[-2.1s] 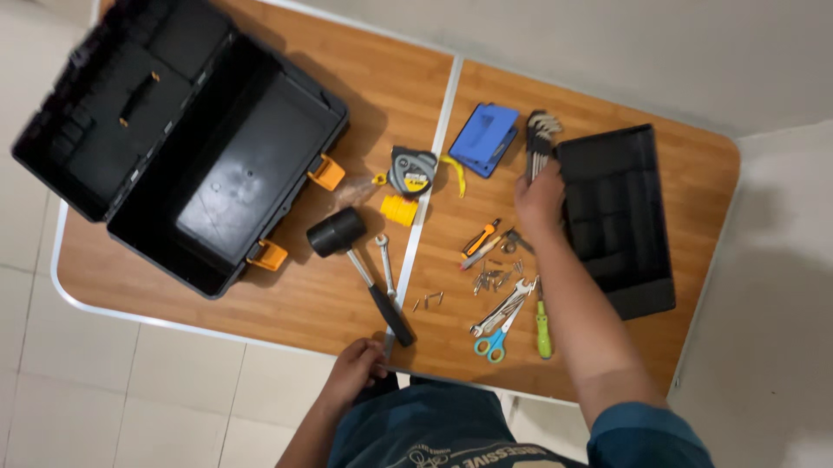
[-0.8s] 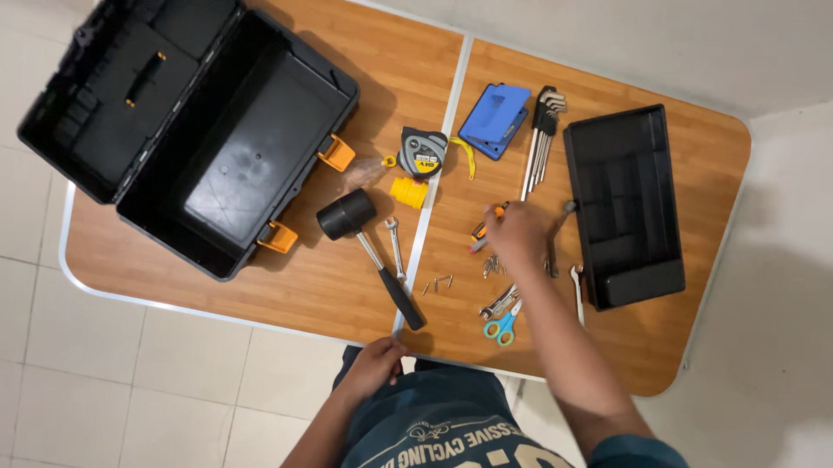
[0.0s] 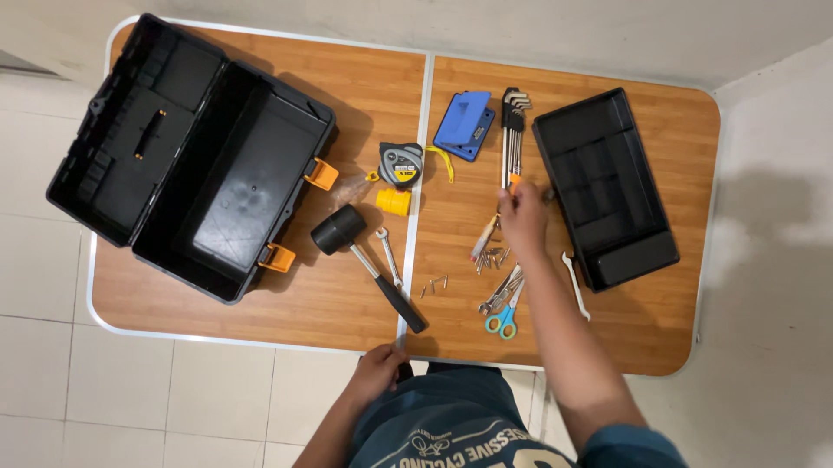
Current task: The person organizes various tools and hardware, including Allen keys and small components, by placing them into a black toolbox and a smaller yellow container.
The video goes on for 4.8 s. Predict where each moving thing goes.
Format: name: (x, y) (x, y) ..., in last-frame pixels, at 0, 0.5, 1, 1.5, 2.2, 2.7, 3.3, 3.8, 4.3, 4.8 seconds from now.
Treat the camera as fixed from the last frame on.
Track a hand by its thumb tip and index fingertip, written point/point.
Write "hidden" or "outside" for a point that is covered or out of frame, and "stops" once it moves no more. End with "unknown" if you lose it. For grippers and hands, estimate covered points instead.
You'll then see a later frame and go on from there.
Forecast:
orange and black screwdriver handle: (514, 183) (497, 165) (499, 176) stops
Y-shaped socket wrench: (549, 199) (549, 199) (549, 199) (535, 225) (449, 207) stops
green-handled screwdriver: (549, 301) (549, 301) (549, 301) (549, 301) (549, 301) (549, 301) (544, 285) (513, 319) (502, 313) (503, 316)
left hand: (402, 353)/(405, 362) (394, 360)/(398, 369) (400, 358)/(401, 366) (408, 363)/(410, 370) (374, 367)/(378, 375) (358, 358)/(360, 366) (393, 341)/(389, 346) (481, 285)/(486, 277) (484, 280)/(488, 279) (485, 279)/(485, 280)
right hand: (498, 190)/(511, 196) (482, 174)/(501, 169) (537, 231)/(542, 223) (532, 228)/(534, 224) (447, 211)/(447, 203) (447, 211)/(460, 200) (533, 300)/(557, 289) (508, 335)/(513, 328) (510, 327)/(495, 338) (508, 327)/(494, 340)

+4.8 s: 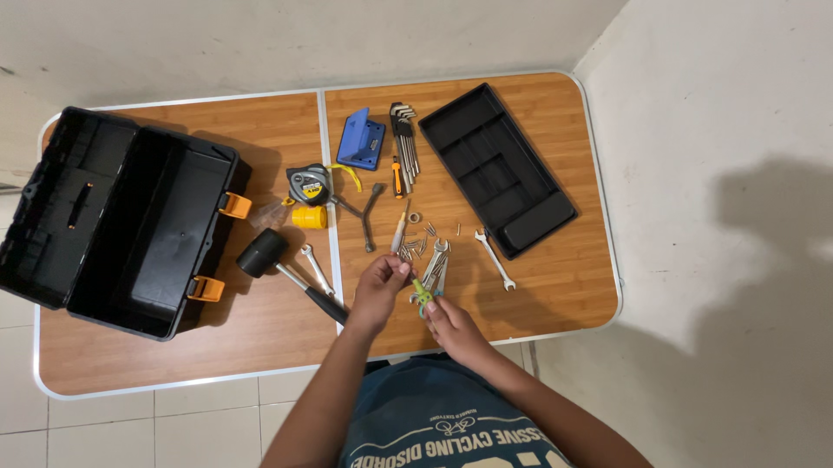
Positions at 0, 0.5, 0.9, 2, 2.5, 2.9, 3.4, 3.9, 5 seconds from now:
green-handled screwdriver: (422, 292) (424, 300) (425, 308) (436, 317) (510, 281) (542, 273) (537, 259) stops
left hand: (404, 266)/(406, 268) (387, 258)/(389, 264) (385, 265)/(385, 275) (417, 280)/(408, 294) (416, 286)/(417, 292) (406, 291)/(404, 300) (408, 301)/(407, 309) (407, 312)/(405, 320) (394, 325)/(393, 330)
right hand: (430, 302)/(424, 320) (424, 315)/(429, 310) (427, 324)/(434, 309) (440, 332)/(443, 317) (509, 296)/(517, 290) (532, 268)/(544, 273) (527, 250)/(535, 261) (538, 248)/(535, 260) (426, 292)/(443, 294)

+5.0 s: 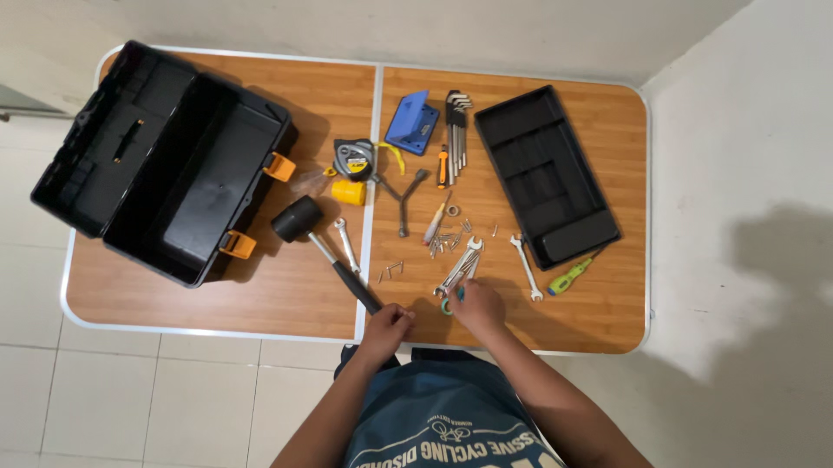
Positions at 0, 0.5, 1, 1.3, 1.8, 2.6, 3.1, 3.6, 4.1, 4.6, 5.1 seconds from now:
blue-handled scissors: (456, 296) (463, 291) (429, 286) stops
yellow cylindrical bit holder: (348, 192) (348, 192) (348, 192) (343, 195) (327, 247) (287, 264) (273, 266) (279, 263) (296, 274) stops
small metal screwdriver bit: hidden hidden hidden hidden hidden hidden (387, 276) (377, 262) (343, 274) (324, 281) (318, 282)
left hand: (411, 314)/(409, 318) (380, 306)/(378, 313) (363, 325)/(356, 332) (328, 334)/(323, 339) (333, 267)/(332, 237) (302, 277)/(287, 252) (292, 282)/(274, 249) (301, 286)/(282, 246) (318, 296)/(298, 254) (314, 301)/(294, 257) (314, 303)/(295, 261)
right hand: (449, 287)/(465, 292) (455, 295)/(474, 294) (369, 221)/(366, 191) (356, 214)/(356, 188) (325, 266)/(340, 242) (376, 272)/(383, 274) (380, 274)/(389, 278) (387, 263)/(386, 257) (349, 281)/(348, 268) (331, 284)/(327, 274) (325, 289)/(319, 278)

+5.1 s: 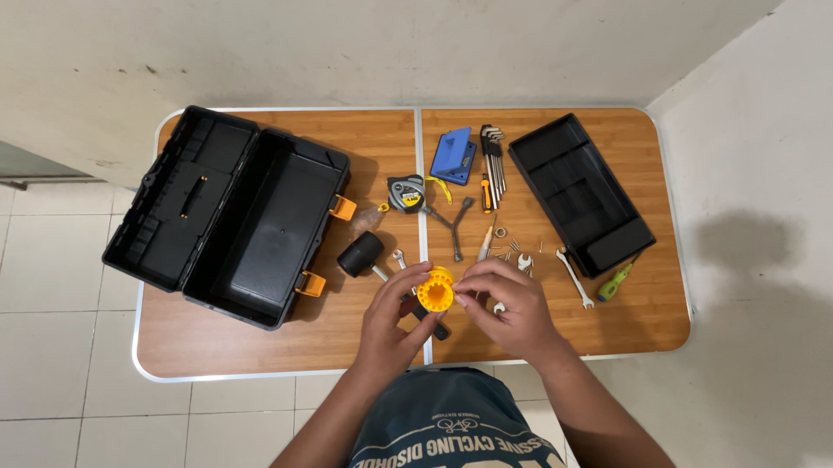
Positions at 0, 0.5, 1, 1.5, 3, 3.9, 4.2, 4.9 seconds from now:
yellow cylindrical bit holder: (436, 290) (434, 290) (435, 289) (411, 282) (440, 302) (441, 300) (442, 301) (439, 293)
small metal screwdriver bit: hidden hidden hidden hidden (494, 260) (520, 256) (512, 267) (477, 283)
left hand: (442, 313)/(428, 275) (441, 315)/(427, 275) (439, 313)/(427, 275) (419, 302)/(398, 264) (440, 320)/(435, 279) (443, 321)/(442, 283) stops
right hand: (460, 297)/(457, 287) (457, 298)/(456, 287) (465, 294)/(465, 285) (495, 275)/(496, 273) (504, 260)/(496, 246) (526, 267)/(514, 244) (524, 268)/(517, 257) (491, 281)/(485, 273)

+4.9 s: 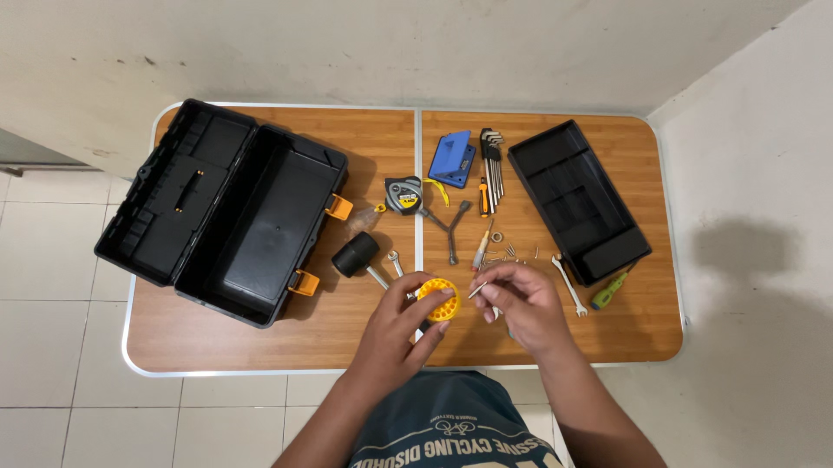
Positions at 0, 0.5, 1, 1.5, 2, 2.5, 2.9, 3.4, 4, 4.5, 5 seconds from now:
small metal screwdriver bit: (476, 290) (457, 294) (460, 300) (458, 302) (459, 306) (458, 308) (459, 308) hidden hidden hidden hidden
left hand: (445, 325)/(446, 292) (448, 323)/(452, 292) (446, 325)/(434, 282) (446, 325)/(431, 281) (447, 326)/(433, 280) (442, 330)/(435, 286) (441, 330)/(434, 288) (444, 324)/(433, 291) (436, 321)/(434, 293) (430, 323)/(431, 298) (431, 324)/(424, 298)
right hand: (490, 289)/(485, 281) (470, 302)/(469, 291) (464, 304)/(464, 296) (463, 306)/(466, 299) (460, 311)/(462, 299) (459, 316)/(461, 301) (460, 317)/(461, 302) (475, 309)/(476, 291) (540, 256)/(540, 251) (500, 280)/(501, 278) (497, 274)/(501, 276)

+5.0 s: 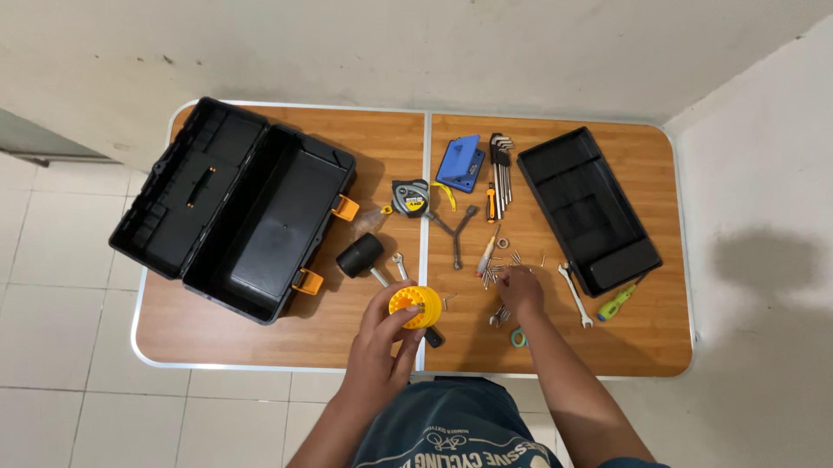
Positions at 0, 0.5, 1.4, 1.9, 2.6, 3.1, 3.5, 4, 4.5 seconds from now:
yellow cylindrical bit holder: (415, 307) (440, 305) (501, 312) (518, 325) (538, 335) (541, 337) stops
small metal screwdriver bit: hidden (509, 269) (543, 264) (594, 267) (614, 297) (615, 302) (611, 306) (610, 309) (582, 325)
left hand: (422, 328)/(414, 303) (446, 330)/(436, 301) (501, 333)/(506, 308) (516, 346)/(541, 329) (531, 356)/(570, 350) (534, 356)/(575, 353) (553, 362)/(570, 345) (541, 359)/(575, 353) (547, 358)/(581, 354)
right hand: (500, 278)/(504, 280) (504, 273)/(508, 273) (543, 266)/(545, 261) (605, 267)/(600, 264) (635, 291)/(625, 286) (636, 297)/(626, 293) (629, 301)/(619, 299) (624, 308)/(616, 302) (596, 317)/(588, 313)

